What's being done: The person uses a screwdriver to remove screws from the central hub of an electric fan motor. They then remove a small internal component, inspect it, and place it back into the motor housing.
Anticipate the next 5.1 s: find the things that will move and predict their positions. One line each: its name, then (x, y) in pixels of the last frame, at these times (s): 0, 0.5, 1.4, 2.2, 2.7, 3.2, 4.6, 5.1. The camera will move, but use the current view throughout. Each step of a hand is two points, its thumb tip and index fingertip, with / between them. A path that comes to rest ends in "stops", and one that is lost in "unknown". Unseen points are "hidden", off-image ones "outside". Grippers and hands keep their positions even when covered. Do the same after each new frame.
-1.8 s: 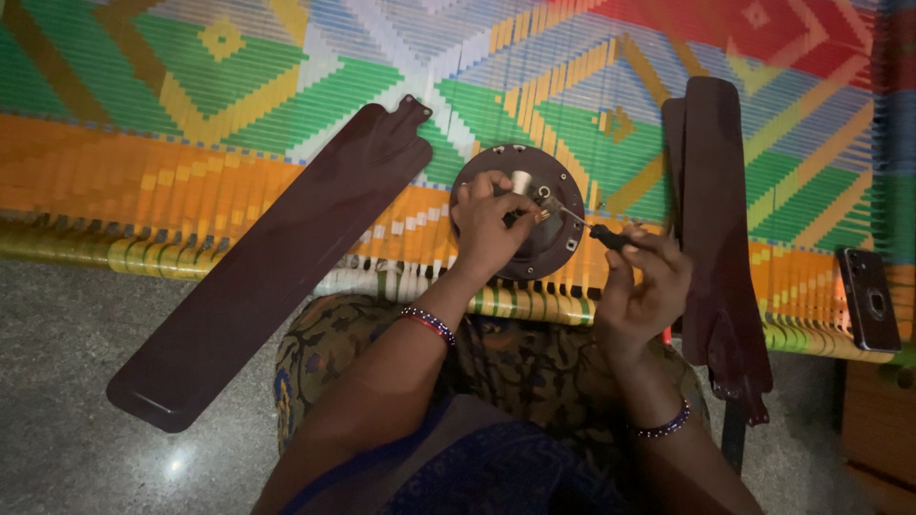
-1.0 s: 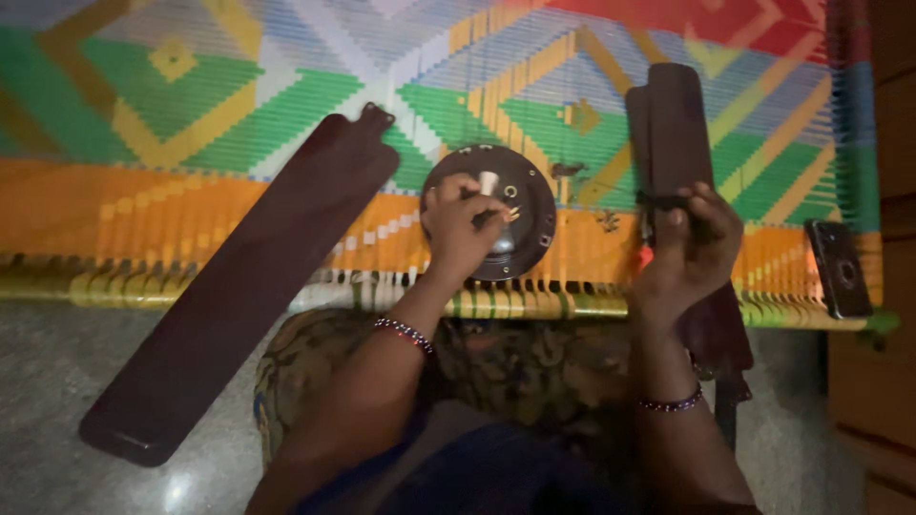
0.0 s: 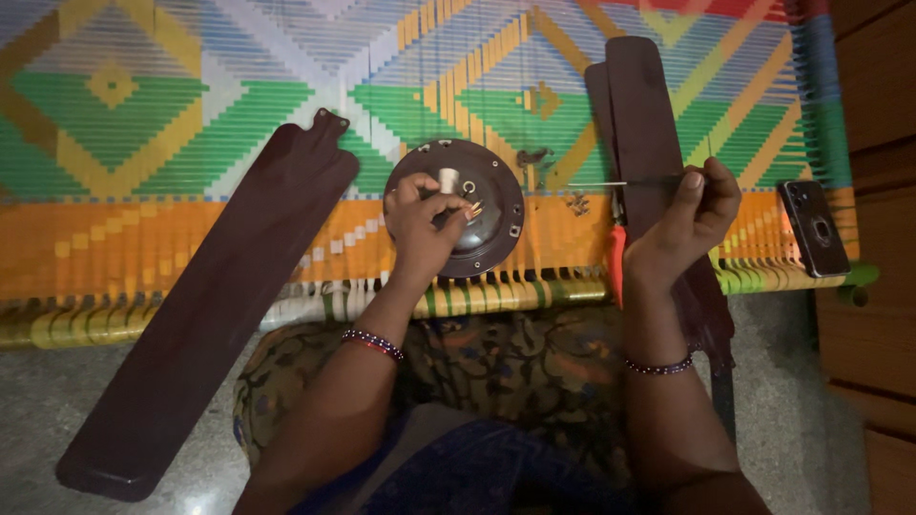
black-handled screwdriver: (635, 185) (620, 214) (533, 293) (508, 286) (507, 295) (504, 295) (503, 281) (500, 281)
left hand: (470, 214)/(465, 208) (468, 217)/(463, 210) (469, 223)/(466, 211) (469, 225)/(466, 214) (431, 197)/(433, 193) (431, 213)/(435, 219) (449, 219)/(445, 216) (463, 223)/(464, 214)
right hand: (696, 177)/(707, 165) (681, 174)/(674, 170) (491, 228)/(491, 212) (484, 228)/(483, 222) (483, 236)/(486, 239) (475, 237)/(479, 238) (480, 225)/(479, 217) (483, 224)/(479, 219)

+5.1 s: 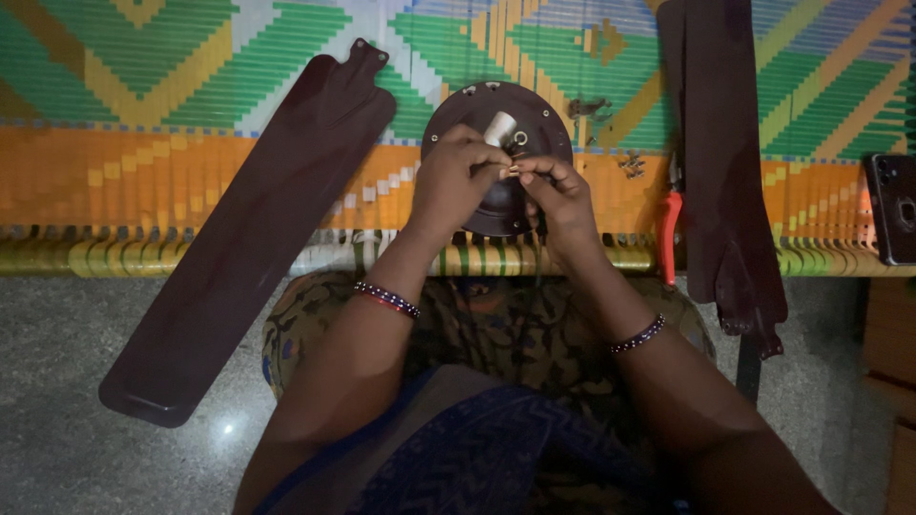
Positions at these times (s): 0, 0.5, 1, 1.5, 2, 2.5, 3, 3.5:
left hand: (503, 171)/(505, 162) (504, 170)/(503, 162) (499, 172)/(502, 167) (499, 175)/(502, 170) (508, 181)/(509, 176) (498, 178)/(502, 176) (507, 188)/(506, 191) (499, 177)/(500, 173)
right hand: (525, 174)/(520, 168) (504, 195)/(514, 181) (527, 178)/(524, 164) (522, 185)/(525, 176) (536, 184)/(535, 197) (519, 186)/(525, 179) (528, 190)/(528, 197) (534, 179)/(536, 165)

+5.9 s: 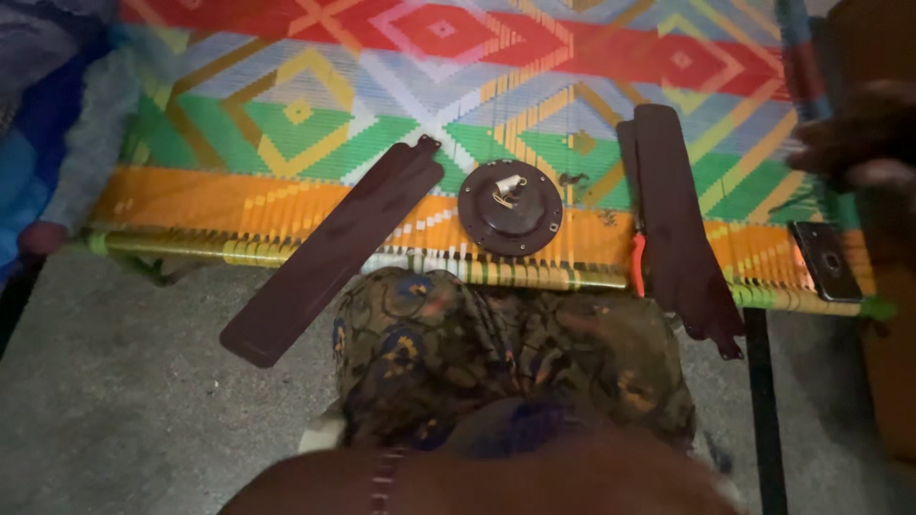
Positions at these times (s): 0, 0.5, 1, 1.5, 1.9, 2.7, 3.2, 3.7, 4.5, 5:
black-handled screwdriver: hidden hidden hidden hidden (630, 215) (606, 205) (590, 204) (539, 291) (550, 286) (547, 279)
small dark metal bracket: (572, 179) (572, 179) (572, 179) (572, 179) (572, 179) (562, 165) (575, 158) (534, 247) (531, 257) (529, 267)
right hand: (815, 173)/(814, 113) (630, 231)/(605, 188) (641, 208)/(637, 176) (620, 195)/(623, 176) (590, 187)/(587, 172) (567, 182)/(565, 177) (573, 191)/(580, 186) (529, 272)/(534, 271) (529, 275)/(537, 239) (529, 272)/(526, 249)

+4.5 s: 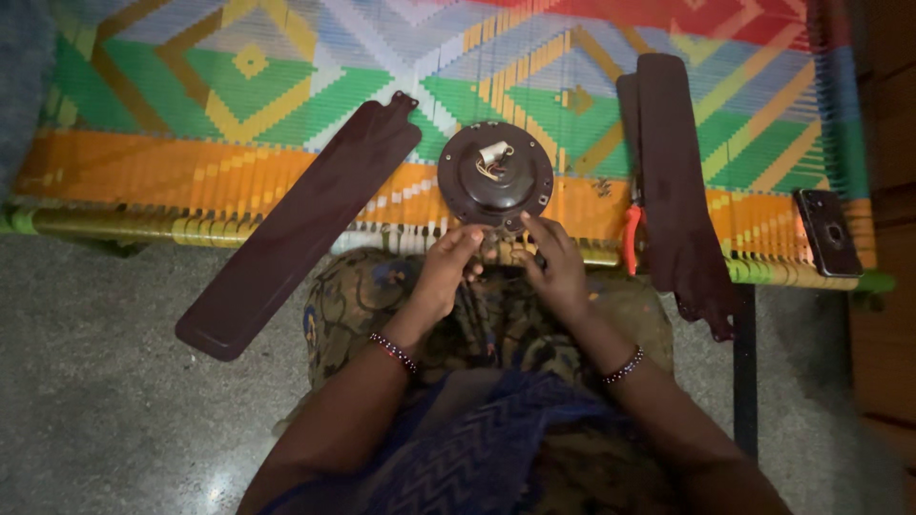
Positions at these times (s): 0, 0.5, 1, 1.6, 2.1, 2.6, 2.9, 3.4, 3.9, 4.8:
black-handled screwdriver: (541, 263) (539, 256) (538, 255) (537, 258) (529, 268) hidden hidden hidden hidden (574, 234)
small dark metal bracket: (501, 232) (504, 240) (505, 240) (505, 241) (503, 240) (506, 246) (509, 242) (509, 240) (516, 231) (479, 208)
left hand: (477, 233)/(491, 234) (483, 239)/(496, 241) (505, 259)/(502, 234) (501, 256)/(502, 225) (485, 247)/(492, 223) (482, 251)/(496, 224) (482, 248)/(501, 224) (486, 247)/(497, 222) (488, 247)/(493, 223) (474, 224)/(477, 207)
right hand: (519, 252)/(526, 214) (520, 249)/(516, 225) (518, 250)/(520, 226) (521, 251)/(527, 237) (504, 268)/(511, 240) (501, 275)/(505, 254) (505, 274)/(506, 256) (503, 268)/(504, 251) (506, 261)/(515, 233) (563, 237)/(575, 215)

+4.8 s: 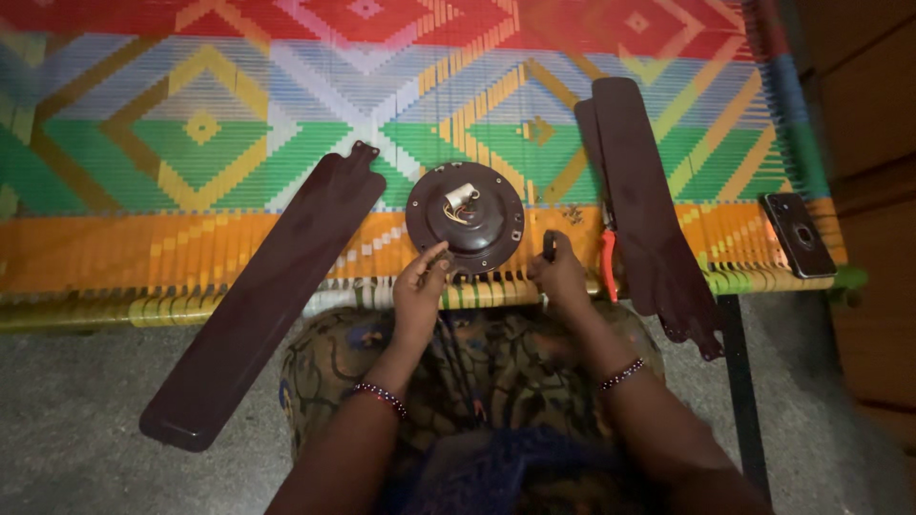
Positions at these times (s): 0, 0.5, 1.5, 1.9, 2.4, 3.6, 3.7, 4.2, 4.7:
small dark metal bracket: (438, 266) (439, 263) (447, 266) (451, 268) (454, 264) (471, 272) (473, 270) (472, 276) (473, 288)
small metal bolt: hidden hidden hidden hidden (526, 191) (479, 262) (480, 262) (480, 269) hidden
left hand: (445, 263)/(447, 244) (442, 260)/(444, 243) (458, 271)/(455, 244) (459, 275)/(456, 250) (462, 272)/(459, 247) (472, 282)/(470, 258) (471, 282)/(471, 257) (476, 288)/(478, 271) (476, 291)/(480, 279)
right hand: (537, 260)/(547, 236) (540, 237)/(547, 219) (533, 203)/(530, 195) (527, 200)/(525, 197) (527, 195)/(524, 188) (490, 263)/(485, 258) (489, 264)/(485, 259) (486, 270)/(483, 265) (484, 282)/(481, 278)

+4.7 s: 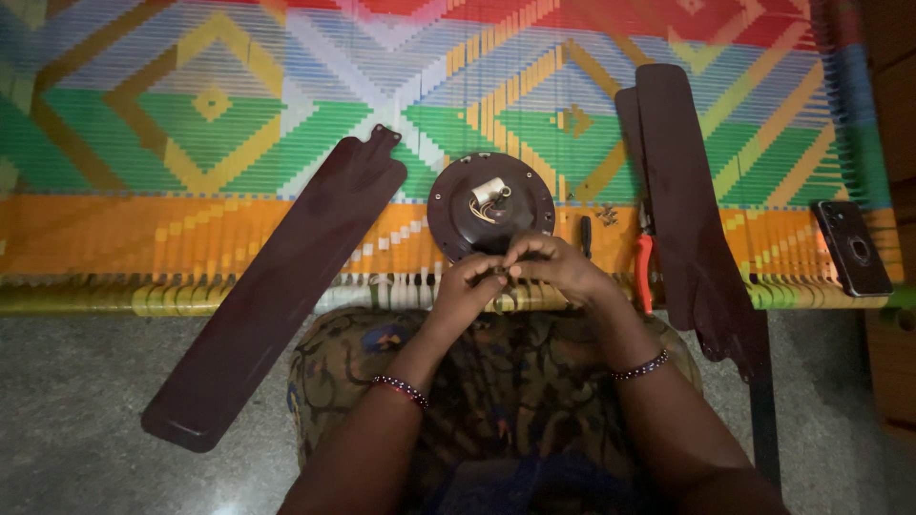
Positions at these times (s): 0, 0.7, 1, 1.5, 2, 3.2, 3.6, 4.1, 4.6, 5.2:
small dark metal bracket: (499, 275) (499, 297) (497, 300) (498, 299) (507, 278) (493, 258) (494, 261) (492, 259) stops
left hand: (503, 278)/(507, 265) (501, 288)/(510, 287) (502, 288)/(508, 289) (498, 288)/(509, 283) (503, 284)/(515, 266) (489, 264)/(490, 234) (489, 264)/(490, 233) (487, 263)/(487, 236) (480, 261)/(475, 237) (484, 270)/(472, 247)
right hand: (512, 270)/(509, 265) (514, 278)/(510, 276) (515, 280)/(510, 278) (515, 278)/(507, 275) (518, 259)/(503, 251) (507, 259)/(504, 243) (502, 259)/(502, 247) (502, 256)/(501, 244) (494, 293)/(494, 254) (495, 272)/(491, 241)

